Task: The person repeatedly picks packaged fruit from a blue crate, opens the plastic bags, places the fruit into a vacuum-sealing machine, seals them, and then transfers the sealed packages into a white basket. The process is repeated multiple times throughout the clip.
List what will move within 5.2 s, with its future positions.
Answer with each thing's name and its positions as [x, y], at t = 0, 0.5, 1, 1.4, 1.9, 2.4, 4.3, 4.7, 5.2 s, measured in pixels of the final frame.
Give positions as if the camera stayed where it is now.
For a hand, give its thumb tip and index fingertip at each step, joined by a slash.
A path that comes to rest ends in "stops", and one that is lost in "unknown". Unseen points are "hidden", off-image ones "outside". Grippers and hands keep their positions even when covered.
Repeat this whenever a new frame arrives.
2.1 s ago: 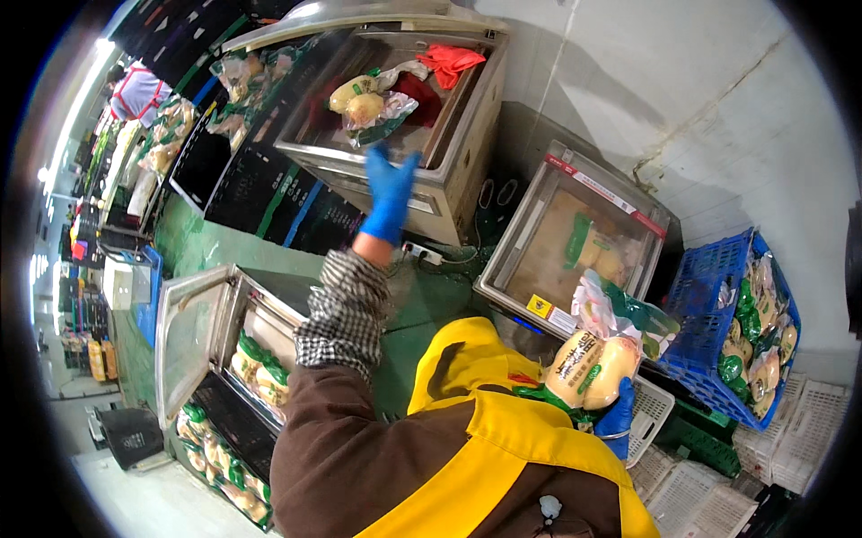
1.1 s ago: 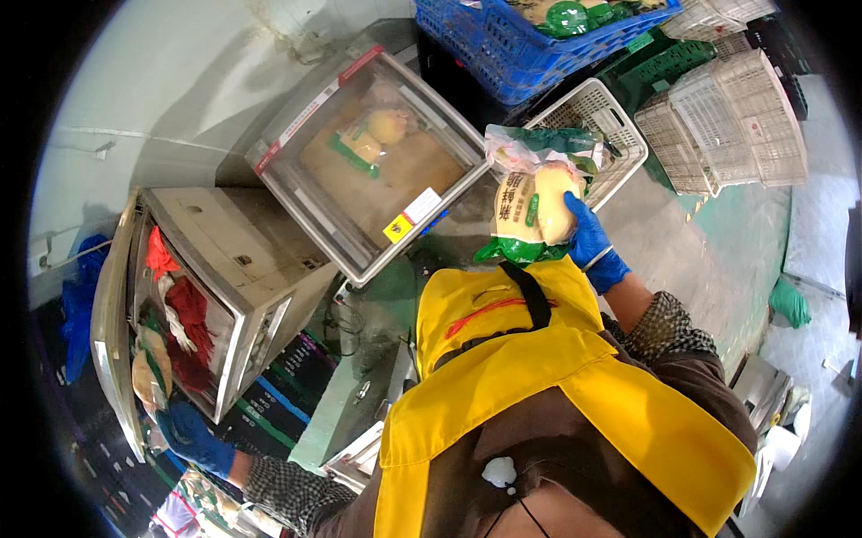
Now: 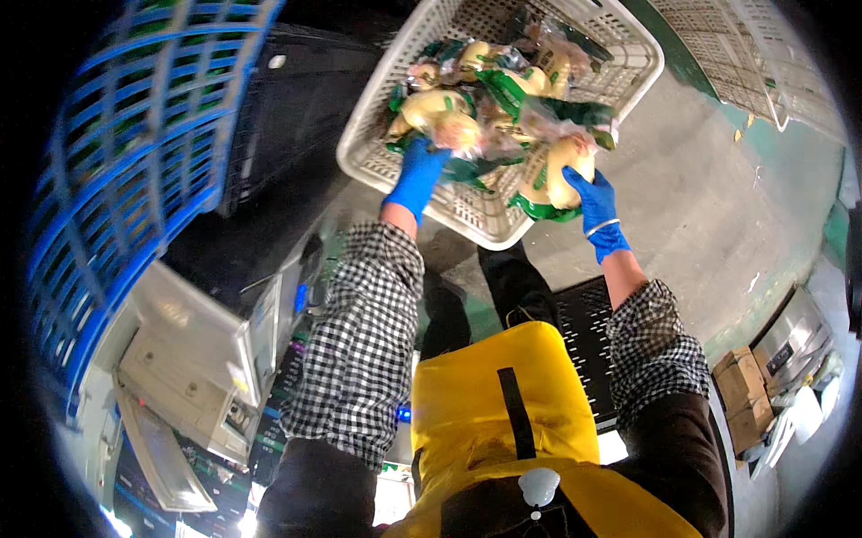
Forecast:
green-trimmed produce bag: [562, 167] [504, 167] [467, 177] [483, 112] [462, 124] stops
green-trimmed produce bag: [442, 128] [439, 122] [446, 105] [446, 105] [446, 105] hidden hidden hidden hidden
left hand: [455, 148]/[443, 134] [443, 163]/[426, 156] [424, 155]/[427, 154] [459, 343]/[439, 331] [471, 380]/[455, 374] [481, 382]/[466, 374] [500, 390]/[485, 381] [472, 386]/[468, 378] [401, 398]/[404, 391]
right hand: [567, 170]/[570, 162] [540, 169]/[529, 156] [506, 167]/[501, 160] [489, 110]/[500, 91] [435, 233]/[437, 209] [441, 365]/[446, 332] [322, 271]/[330, 248] [487, 360]/[483, 334] [475, 297]/[483, 282]

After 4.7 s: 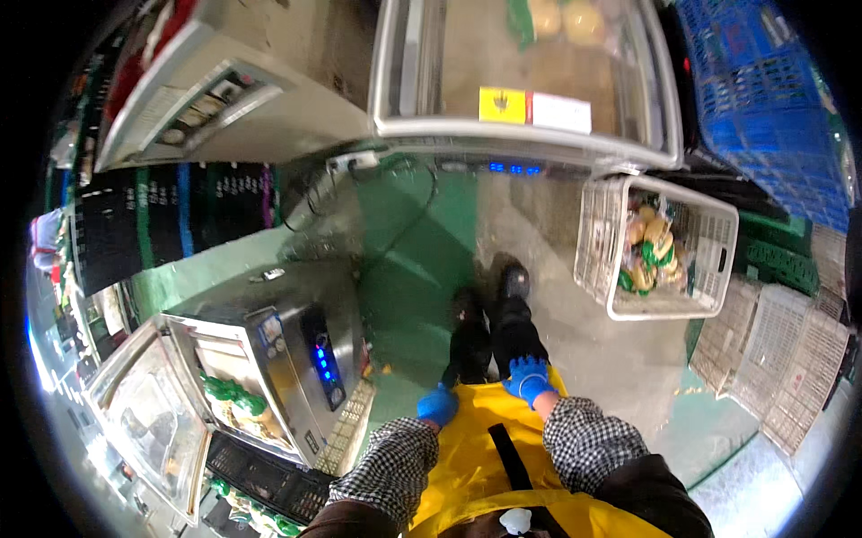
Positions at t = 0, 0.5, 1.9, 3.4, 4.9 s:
green-trimmed produce bag: [259, 418] [259, 418] [275, 404] [699, 189] hidden
left hand: [457, 394]/[444, 384] [450, 342]/[437, 339] [286, 401]/[291, 391] [685, 255]/[651, 199] unknown
right hand: [505, 379]/[514, 357] [573, 322]/[570, 320] [242, 385]/[224, 372] unknown

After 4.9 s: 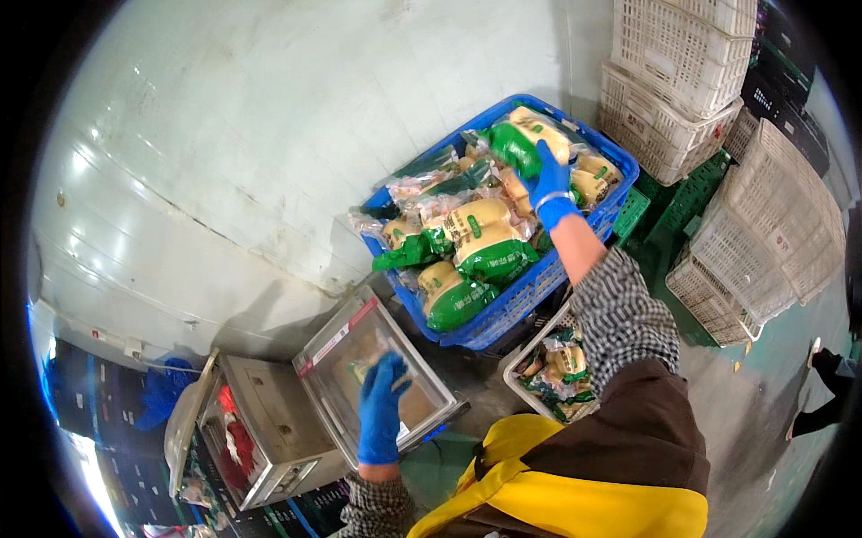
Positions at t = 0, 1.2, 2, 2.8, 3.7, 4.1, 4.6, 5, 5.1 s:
left hand: [384, 370]/[389, 357] outside outside outside outside outside outside stops
right hand: [538, 143]/[533, 142] outside outside outside outside outside stops

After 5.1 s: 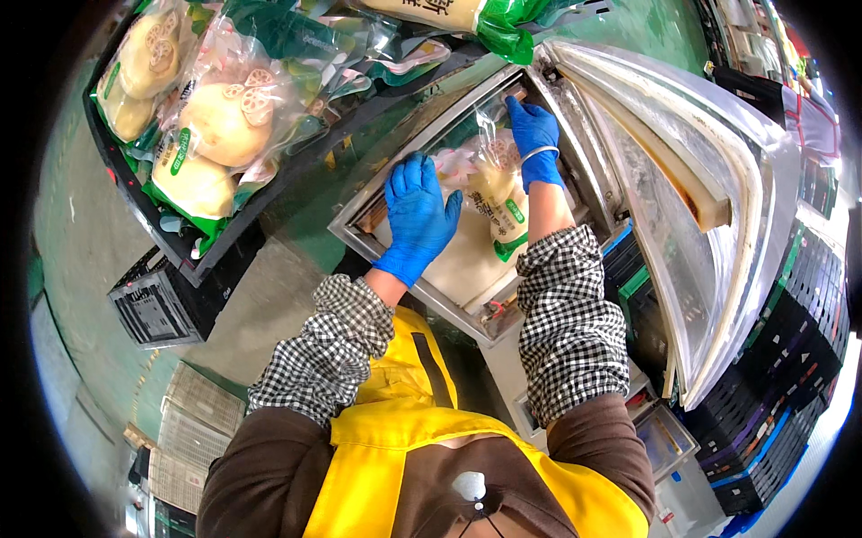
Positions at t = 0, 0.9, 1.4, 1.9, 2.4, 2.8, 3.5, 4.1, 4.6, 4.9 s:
green-trimmed produce bag: [488, 182] [518, 196] stops
clear domed vacuum sealer lid: [700, 202] [700, 202] [545, 262] [512, 217] [516, 220] [519, 228] [521, 244] [523, 249] [517, 247] [532, 318]
left hand: [457, 196]/[430, 156] [575, 204]/[603, 113] [397, 297]/[402, 267] [343, 279]/[355, 222] [348, 279]/[357, 221] [334, 281]/[356, 223] [344, 272]/[362, 213] [327, 257]/[355, 199] [330, 228]/[352, 178] [385, 297]/[392, 263]
right hand: [509, 100]/[517, 109] [612, 338]/[635, 319] [534, 350]/[581, 335] [451, 310]/[507, 296] unknown

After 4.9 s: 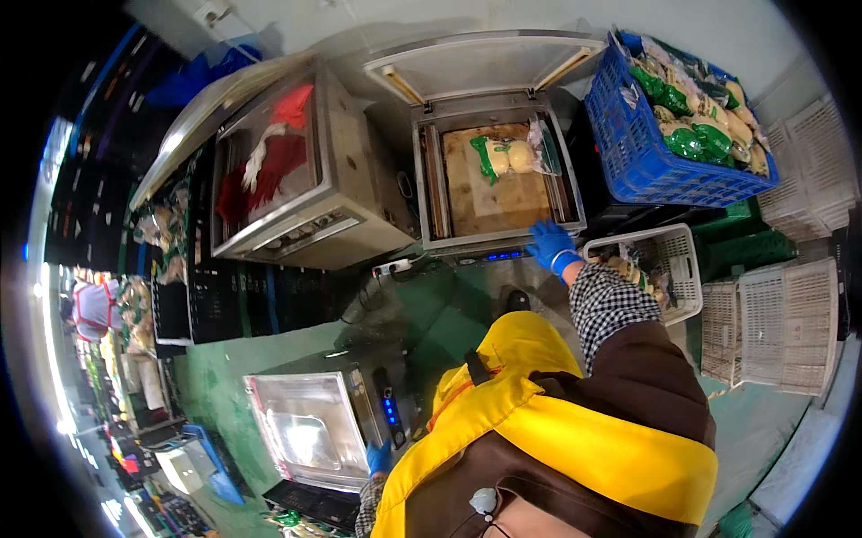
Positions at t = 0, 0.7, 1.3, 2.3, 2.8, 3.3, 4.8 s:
green-trimmed produce bag: [513, 155] [513, 155] [496, 146] [533, 191] [468, 174] [463, 175] [445, 169]
left hand: [392, 439]/[382, 441] [401, 379]/[401, 374] [393, 235]/[390, 222] [444, 160]/[471, 155] [382, 155]/[408, 144] [380, 148]/[400, 136] [386, 120]/[398, 122]
right hand: [530, 250]/[535, 232] [534, 190]/[534, 191] [516, 132]/[519, 130] [581, 140]/[573, 135] [547, 112]/[534, 111] [554, 123]/[540, 122] [498, 149]/[497, 143]

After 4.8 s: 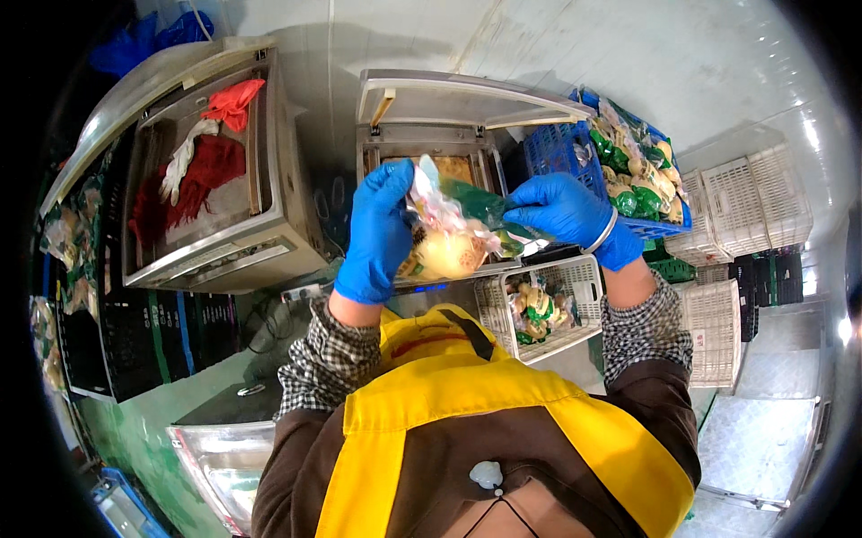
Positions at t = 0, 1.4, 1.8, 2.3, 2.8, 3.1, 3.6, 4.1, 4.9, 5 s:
left hand: [405, 167]/[418, 172] [464, 232]/[454, 236] [449, 243]/[444, 252] [455, 241]/[446, 245] [451, 237]/[449, 239] [449, 234]/[448, 236] [452, 233]/[451, 236] [445, 246]/[435, 251] [445, 241]/[441, 246] [449, 237]/[445, 243]
right hand: [513, 221]/[506, 211] [461, 244]/[462, 244] [456, 256]/[454, 260] [459, 235]/[454, 241] [453, 232]/[455, 235] [456, 236]/[457, 231] [455, 241]/[457, 246] [446, 241]/[447, 246] [453, 234]/[451, 242] [454, 229]/[452, 239]

